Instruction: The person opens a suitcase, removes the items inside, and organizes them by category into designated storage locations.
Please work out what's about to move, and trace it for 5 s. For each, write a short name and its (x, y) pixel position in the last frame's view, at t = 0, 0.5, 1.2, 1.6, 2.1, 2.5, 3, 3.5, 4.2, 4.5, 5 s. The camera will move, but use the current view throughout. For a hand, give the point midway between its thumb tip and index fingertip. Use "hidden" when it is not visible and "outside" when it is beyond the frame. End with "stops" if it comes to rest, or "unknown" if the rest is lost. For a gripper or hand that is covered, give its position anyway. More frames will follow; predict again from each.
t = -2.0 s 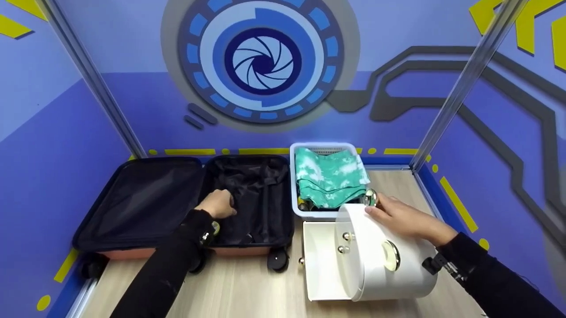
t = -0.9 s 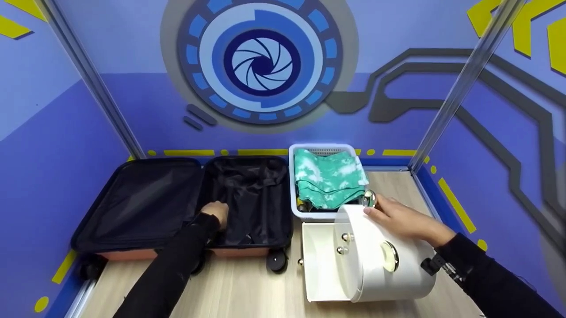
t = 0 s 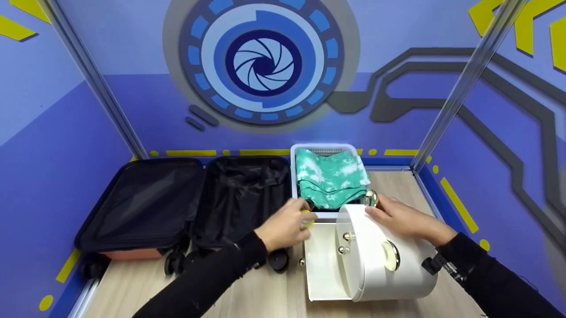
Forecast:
small round yellow jar: (308, 218) (330, 255) (329, 258) (329, 260) (329, 260) (329, 260) (329, 260) hidden hidden hidden hidden
left hand: (315, 228) (327, 261) (332, 260) (309, 254) (307, 261) (308, 265) (319, 265) (334, 266) (342, 264) (342, 264) (334, 254)

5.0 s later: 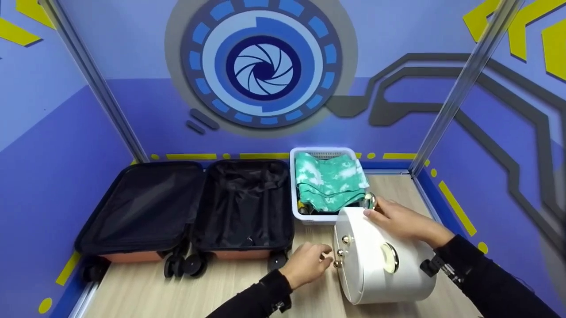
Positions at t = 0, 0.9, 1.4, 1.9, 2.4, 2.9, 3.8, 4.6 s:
white cosmetic organizer case: (384, 258) (384, 257) (385, 257) (386, 257) (399, 257) (410, 254) (415, 251) (416, 229)
left hand: (333, 257) (272, 247) stops
right hand: (366, 209) (367, 208) (369, 205) (375, 202) (389, 203) (399, 200) (400, 200) (406, 195)

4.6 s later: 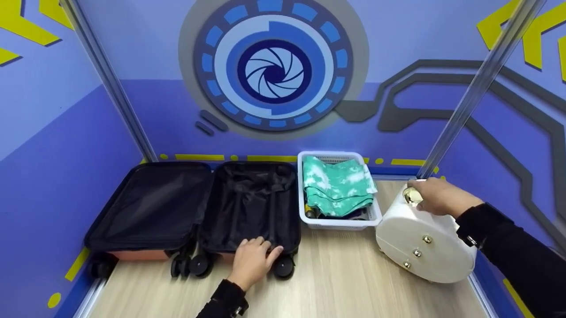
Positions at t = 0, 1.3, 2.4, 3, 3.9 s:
white cosmetic organizer case: (425, 237) (420, 210) (420, 201) (413, 187) (409, 178)
right hand: (415, 202) (416, 188) (420, 199) (412, 182) (407, 171)

